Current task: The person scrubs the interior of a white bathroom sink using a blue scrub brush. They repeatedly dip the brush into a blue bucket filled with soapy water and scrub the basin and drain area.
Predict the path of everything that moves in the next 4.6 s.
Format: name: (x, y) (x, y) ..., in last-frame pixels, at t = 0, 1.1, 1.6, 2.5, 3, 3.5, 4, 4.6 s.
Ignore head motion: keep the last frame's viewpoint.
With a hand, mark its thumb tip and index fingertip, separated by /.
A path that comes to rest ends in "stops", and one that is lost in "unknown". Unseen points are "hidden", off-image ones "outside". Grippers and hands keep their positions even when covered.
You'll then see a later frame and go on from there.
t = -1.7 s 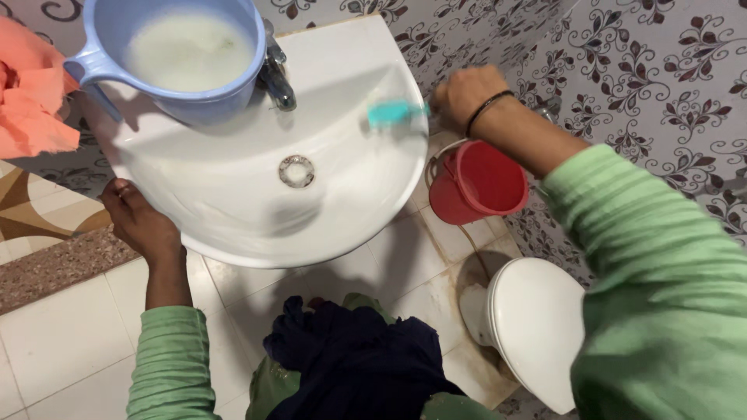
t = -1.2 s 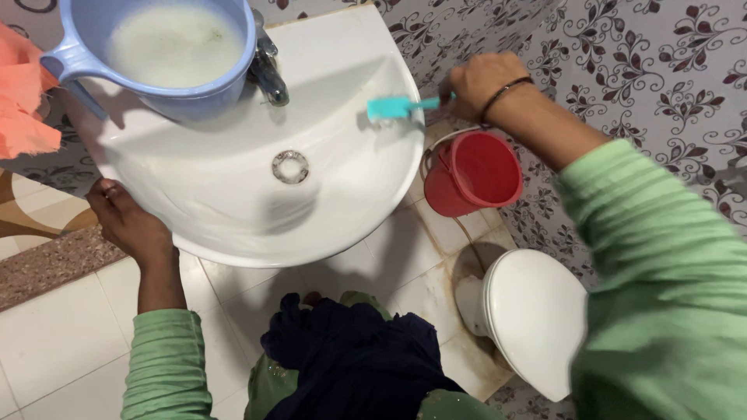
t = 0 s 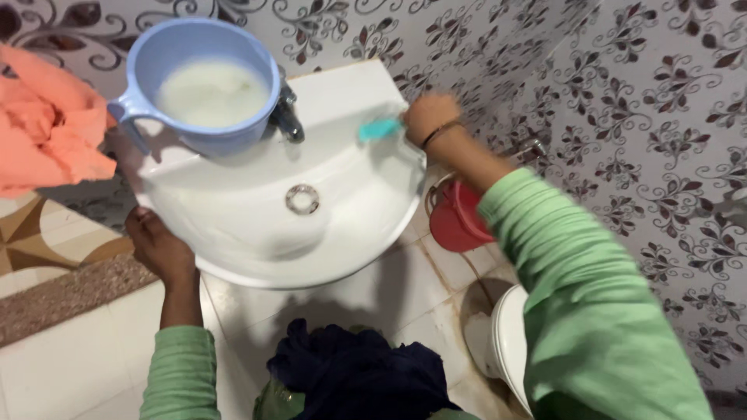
turquoise scrub brush: (392, 125) (298, 246) (248, 224) (315, 190) (235, 208) (287, 194) (238, 225) (266, 225)
right hand: (414, 130)/(414, 127) (347, 245)/(333, 237) (308, 242)/(293, 235) (345, 212)/(335, 207) (285, 226)/(267, 215) (323, 201)/(315, 198) (291, 241)/(277, 231) (315, 244)/(297, 237)

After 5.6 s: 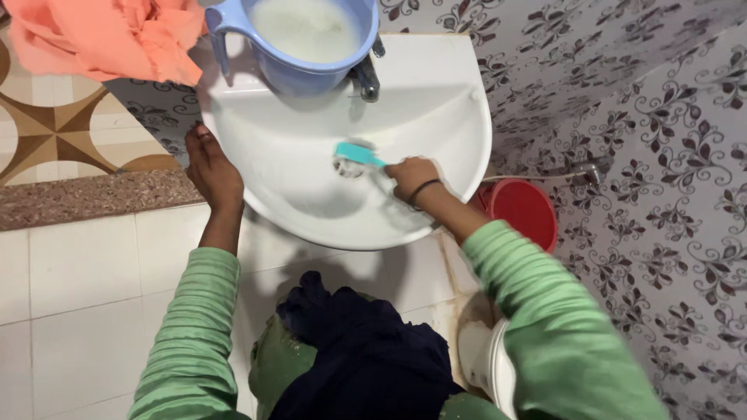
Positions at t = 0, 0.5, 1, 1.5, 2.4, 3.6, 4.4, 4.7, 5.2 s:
turquoise scrub brush: (370, 160) (363, 205) (352, 212) (423, 42) outside (367, 221) (429, 150) (390, 207) (337, 212)
right hand: (398, 186)/(385, 172) (410, 220)/(390, 213) (408, 227)/(384, 216) (495, 104)/(491, 53) outside (431, 222)/(417, 209) (442, 184)/(441, 176) (430, 214)/(424, 203) (398, 224)/(381, 211)

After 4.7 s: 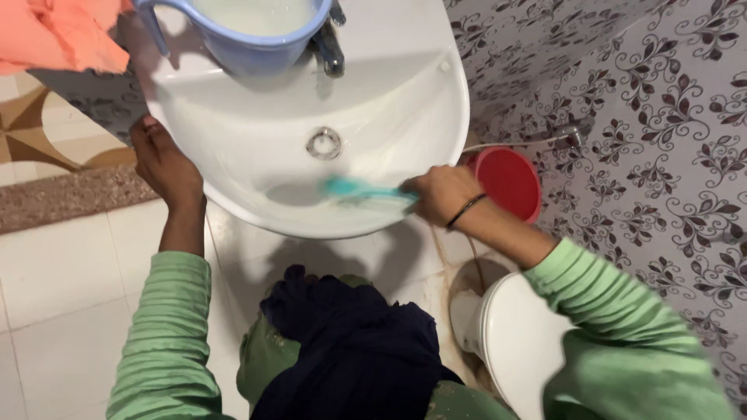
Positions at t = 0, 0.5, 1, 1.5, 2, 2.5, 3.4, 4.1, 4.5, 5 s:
turquoise scrub brush: (373, 191) (318, 201) (309, 199) (351, 146) (414, 117) (408, 134) (407, 113) (344, 209) (303, 191) (339, 132)
right hand: (415, 195)/(409, 184) (382, 208)/(365, 196) (371, 212)/(357, 198) (384, 162)/(376, 156) (427, 149)/(425, 142) (425, 173)/(420, 160) (424, 139)/(423, 136) (395, 226)/(370, 204) (357, 207)/(329, 190) (385, 152)/(370, 139)

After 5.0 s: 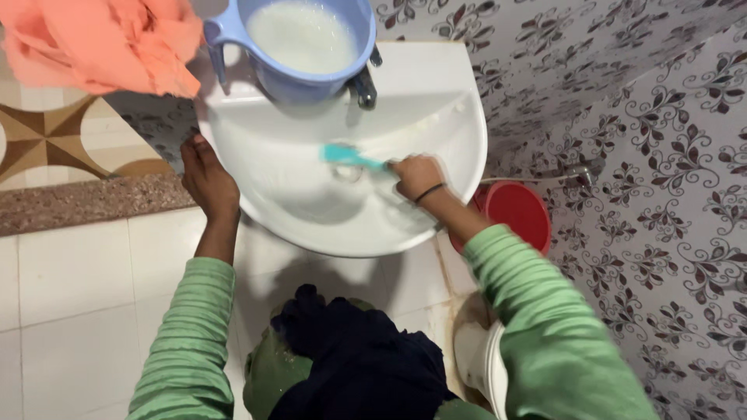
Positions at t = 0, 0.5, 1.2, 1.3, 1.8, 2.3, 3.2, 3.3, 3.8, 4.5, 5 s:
turquoise scrub brush: (362, 161) (287, 175) (336, 173) (297, 175) (425, 165) (426, 188) (320, 209) (328, 217) (341, 225) (302, 191) (309, 209)
right hand: (403, 182)/(390, 169) (341, 209)/(326, 188) (376, 196)/(366, 179) (348, 206)/(338, 185) (446, 182)/(438, 173) (452, 200)/(447, 193) (376, 233)/(361, 217) (384, 241)/(370, 223) (399, 235)/(381, 218) (363, 214)/(342, 198) (366, 229)/(343, 209)

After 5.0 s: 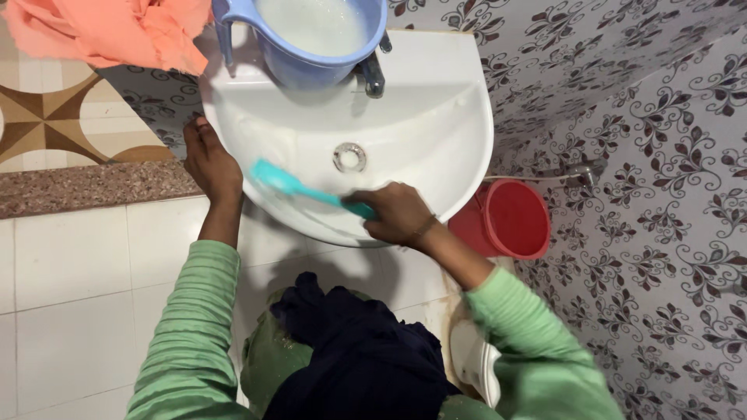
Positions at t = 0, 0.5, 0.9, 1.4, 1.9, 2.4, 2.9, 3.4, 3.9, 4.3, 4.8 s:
turquoise scrub brush: (312, 192) (290, 177) (311, 197) (360, 159) (347, 218) (323, 191) (362, 152) (300, 154) (331, 141) (326, 120) (313, 134)
right hand: (369, 215)/(345, 194) (339, 217)/(326, 186) (362, 229)/(344, 202) (382, 192)/(374, 176) (400, 245)/(377, 219) (368, 225)/(352, 206) (402, 171)/(389, 158) (350, 187)/(341, 166) (385, 165)/(366, 153) (378, 147)/(363, 135) (356, 149)/(346, 131)

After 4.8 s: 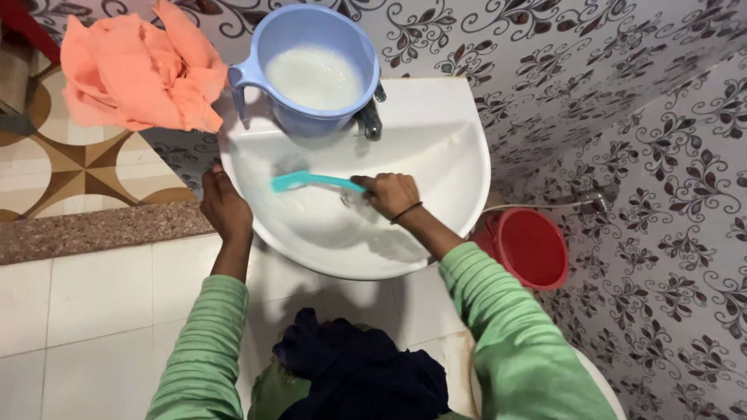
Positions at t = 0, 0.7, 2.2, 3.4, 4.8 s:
turquoise scrub brush: (321, 178) (318, 162) (397, 177) (401, 172) (454, 154)
right hand: (362, 190)/(351, 174) (368, 183)/(360, 166) (429, 180)/(429, 165) (431, 177)/(434, 167) (500, 162)/(500, 156)

